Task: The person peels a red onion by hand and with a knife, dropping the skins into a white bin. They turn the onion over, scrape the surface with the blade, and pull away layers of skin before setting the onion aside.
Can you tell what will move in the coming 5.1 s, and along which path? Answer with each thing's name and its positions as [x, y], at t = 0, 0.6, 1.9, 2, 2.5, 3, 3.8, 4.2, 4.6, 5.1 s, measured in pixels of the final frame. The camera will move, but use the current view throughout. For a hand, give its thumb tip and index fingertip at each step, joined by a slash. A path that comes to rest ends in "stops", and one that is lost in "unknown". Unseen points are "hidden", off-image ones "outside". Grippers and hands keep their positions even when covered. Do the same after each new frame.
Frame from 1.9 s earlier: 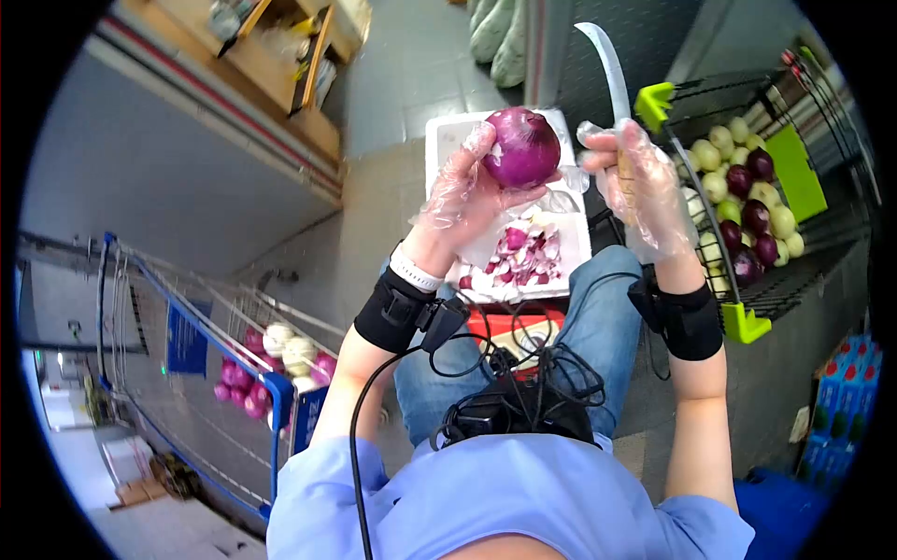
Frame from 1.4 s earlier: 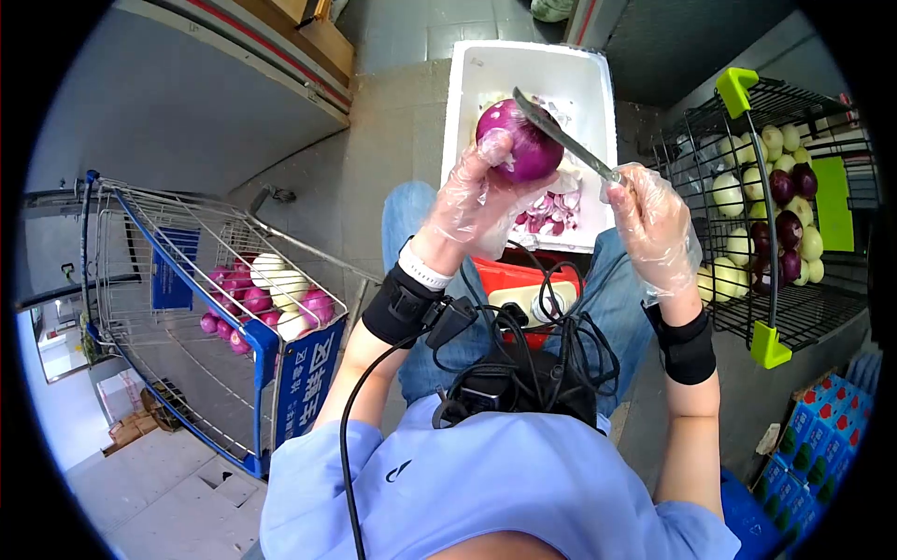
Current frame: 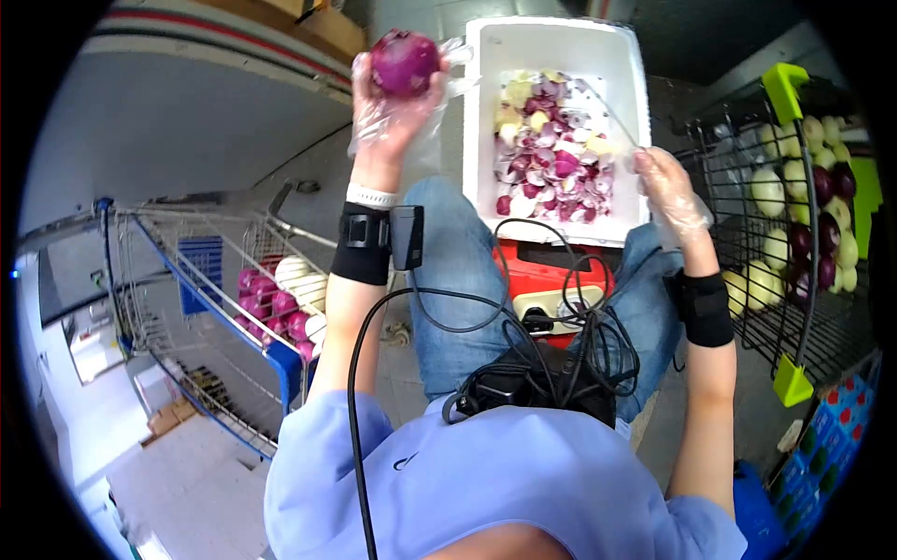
red onion: [404, 64] hidden [549, 126] [547, 125] [540, 128] [539, 128] [545, 134] [534, 124] [538, 128] [517, 115]
curved knife with wooden handle: [619, 126] [635, 136] [591, 94] [597, 94] [589, 93] [600, 93] [602, 90] [597, 92] [605, 90] [641, 84]
left hand: [358, 61]/[417, 41] [343, 8]/[371, 1] [542, 119]/[550, 105] [534, 115]/[548, 104] [547, 133]/[527, 104] [529, 121]/[538, 107] [549, 136]/[545, 111] [546, 134]/[525, 98] [543, 132]/[536, 103] [485, 104]/[520, 98]
right hand: [636, 152]/[631, 166] [649, 160]/[643, 181] [579, 136]/[580, 134] [580, 133]/[580, 128] [571, 134]/[577, 122] [580, 133]/[583, 123] [580, 129]/[588, 116] [573, 129]/[581, 113] [578, 130]/[587, 115] [615, 108]/[620, 107]

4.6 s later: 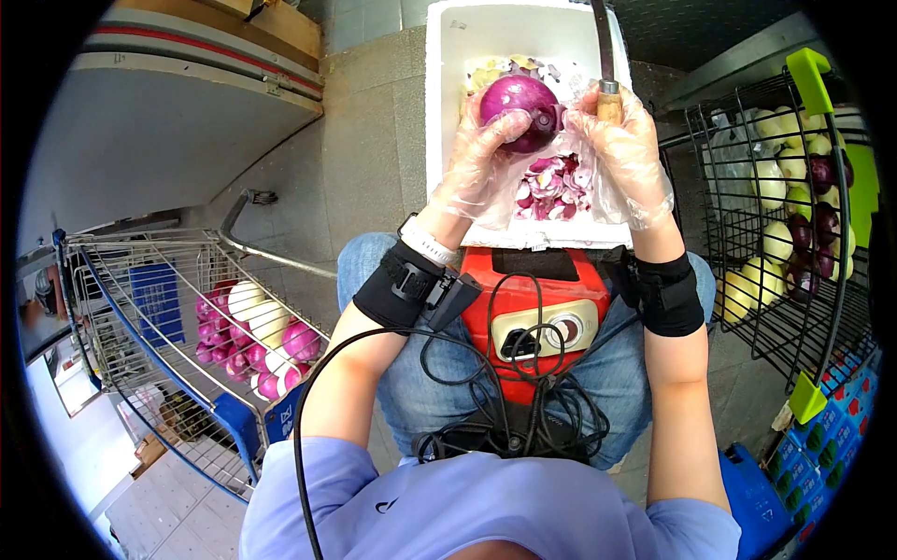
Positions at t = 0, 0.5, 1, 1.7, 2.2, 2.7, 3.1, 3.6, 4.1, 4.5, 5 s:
red onion: [519, 113] [489, 97] [516, 115] [519, 123] [526, 127] [527, 122] [517, 111] [509, 104] [445, 74] stops
curved knife with wooden handle: [607, 64] [645, 60] [582, 61] [575, 70] [573, 73] [593, 67] [644, 57] [574, 68] [526, 105] [529, 101] [535, 102]
left hand: [527, 118]/[514, 82] [445, 83]/[493, 77] [507, 99]/[528, 93] [531, 119]/[536, 110] [544, 128]/[544, 114] [540, 123]/[537, 101] [507, 111]/[521, 87] [503, 102]/[511, 81] [408, 73]/[448, 63] [416, 71]/[444, 60] [421, 74]/[447, 61]
right hand: [572, 115]/[583, 96] [613, 89]/[619, 88] [562, 105]/[566, 95] [566, 113]/[570, 94] [562, 116]/[569, 99] [578, 108]/[589, 88] [613, 92]/[622, 86] [560, 104]/[560, 99] [568, 129]/[559, 128] [569, 130]/[566, 130] [572, 128]/[569, 131]

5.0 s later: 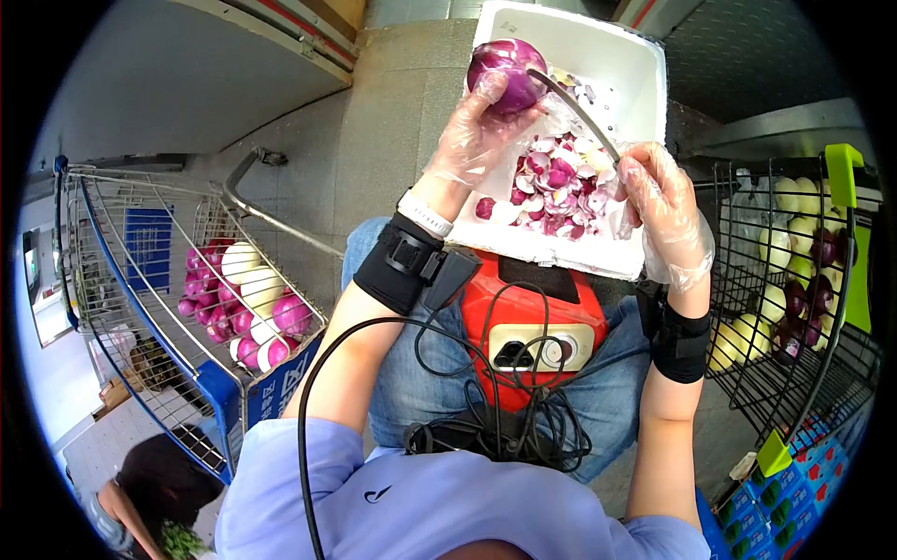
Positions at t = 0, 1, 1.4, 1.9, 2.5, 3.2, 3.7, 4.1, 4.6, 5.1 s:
red onion: [507, 76] [500, 75] [502, 68] [577, 107] [521, 94] [512, 85] [509, 77] [508, 73] [519, 79] [512, 75]
curved knife with wooden handle: [594, 132] [581, 134] [625, 115] [645, 110] [621, 114] [601, 121] stops
left hand: [490, 75]/[512, 67] [457, 63]/[507, 61] [464, 65]/[504, 58] [552, 108]/[579, 90] [472, 75]/[518, 66] [463, 68]/[513, 61] [462, 62]/[512, 53] [459, 59]/[520, 57] [489, 69]/[518, 58] [484, 70]/[516, 59]
right hand: [623, 167]/[619, 168] [613, 165]/[607, 169] [651, 154]/[638, 155] [640, 145]/[632, 132] [633, 160]/[624, 146] [619, 163]/[616, 147] [614, 165]/[613, 154] [611, 161]/[607, 154] stops

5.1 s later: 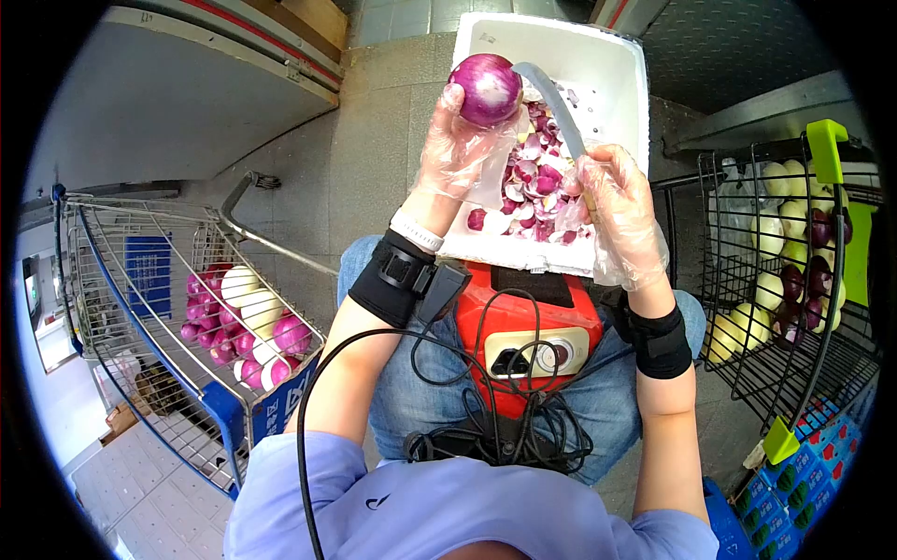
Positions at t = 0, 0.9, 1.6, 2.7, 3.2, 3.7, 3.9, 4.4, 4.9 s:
red onion: [485, 90] [455, 84] [555, 136] [544, 147] [562, 156] [555, 161] [555, 164] [572, 173] [577, 175]
curved knife with wooden handle: [569, 132] [598, 113] [612, 120] [588, 123] [603, 128] [592, 131] [594, 134] [608, 139] [615, 137]
left hand: [456, 87]/[489, 73] [430, 81]/[455, 64] [549, 146]/[549, 103] [569, 175]/[541, 115] [543, 141]/[565, 127] [543, 169]/[550, 132] [534, 174]/[554, 144] [556, 182]/[553, 151] [539, 165]/[550, 151]
right hand: [583, 163]/[578, 158] [610, 149]/[603, 139] [595, 154]/[589, 141] [584, 155]/[588, 142] [579, 167]/[580, 128] [558, 183]/[570, 131] [561, 182]/[570, 138] [570, 177]/[581, 147] [579, 174]/[585, 148]

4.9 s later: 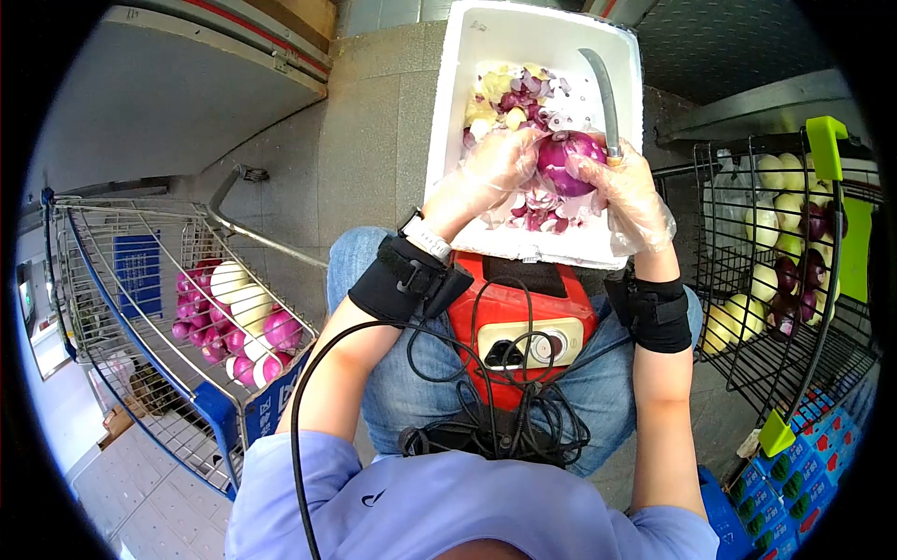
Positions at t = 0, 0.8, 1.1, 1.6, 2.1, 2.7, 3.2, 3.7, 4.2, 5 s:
red onion: [572, 164] [561, 161] [561, 164] [586, 150] [577, 159] [583, 163] [573, 164] [580, 163] [576, 176] [591, 125]
curved knife with wooden handle: [611, 126] [605, 116] [607, 112] [642, 106] [619, 113] [629, 116] [613, 121] [624, 119] [615, 126] [630, 121]
left hand: [533, 153]/[544, 140] [532, 128]/[541, 119] [516, 120]/[526, 123] [544, 124]/[553, 96] [549, 155]/[566, 131] [553, 147]/[568, 129] [553, 155]/[570, 137] [553, 156]/[574, 132] [558, 174]/[571, 148] [545, 153]/[561, 132]
right hand: [574, 163]/[581, 137] [572, 160]/[572, 133] [574, 170]/[575, 131] [612, 167]/[603, 107] [583, 179]/[586, 120] [596, 178]/[591, 124] [593, 170]/[584, 142] [595, 169]/[588, 138] [590, 182]/[581, 147] [640, 117]/[595, 110]

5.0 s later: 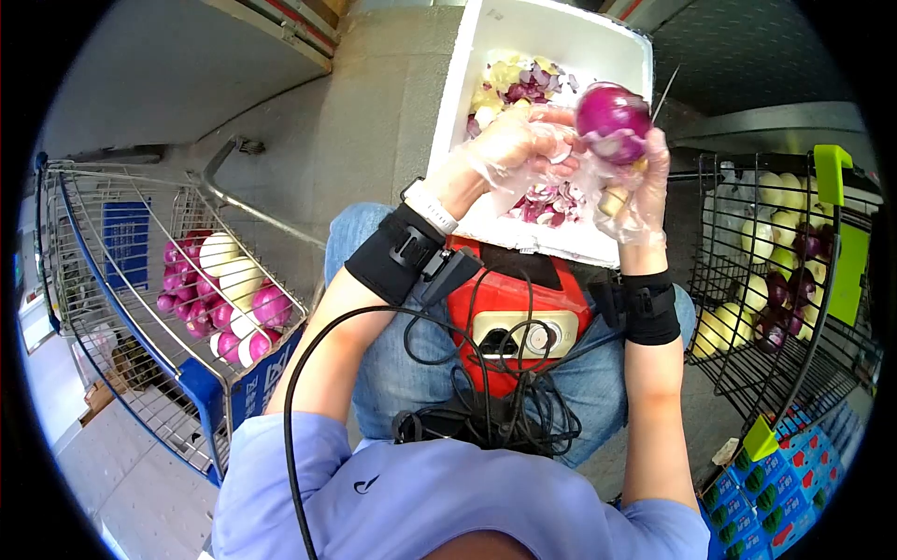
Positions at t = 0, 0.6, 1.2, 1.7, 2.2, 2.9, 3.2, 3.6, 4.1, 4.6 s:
red onion: [612, 122] [592, 169] [605, 183] [593, 171] [587, 181] [572, 130] [576, 134] [597, 127] [620, 124] [564, 124]
curved knife with wooden handle: [650, 123] [630, 124] [632, 130] [629, 125] [624, 131] [649, 114] [625, 123] [641, 114] [666, 125] [647, 121]
large piece of red onion skin: hidden hidden hidden hidden [562, 136] [543, 105] [551, 119] [519, 95] [541, 100] hidden
left hand: [563, 144]/[579, 126] [576, 145]/[585, 120] [574, 176]/[599, 148] [560, 146]/[579, 135] [567, 145]/[573, 139] [554, 100]/[568, 94] [557, 128]/[558, 102] [536, 107]/[545, 110] [556, 127]/[531, 90] [555, 106]/[578, 116]
right hand: [662, 120]/[616, 108] [614, 169]/[598, 143] [641, 169]/[616, 160] [621, 158]/[599, 149] [609, 187]/[594, 144] [604, 136]/[604, 114] [578, 139]/[581, 118] [629, 126]/[596, 111] [642, 119]/[622, 109] [617, 132]/[605, 124]

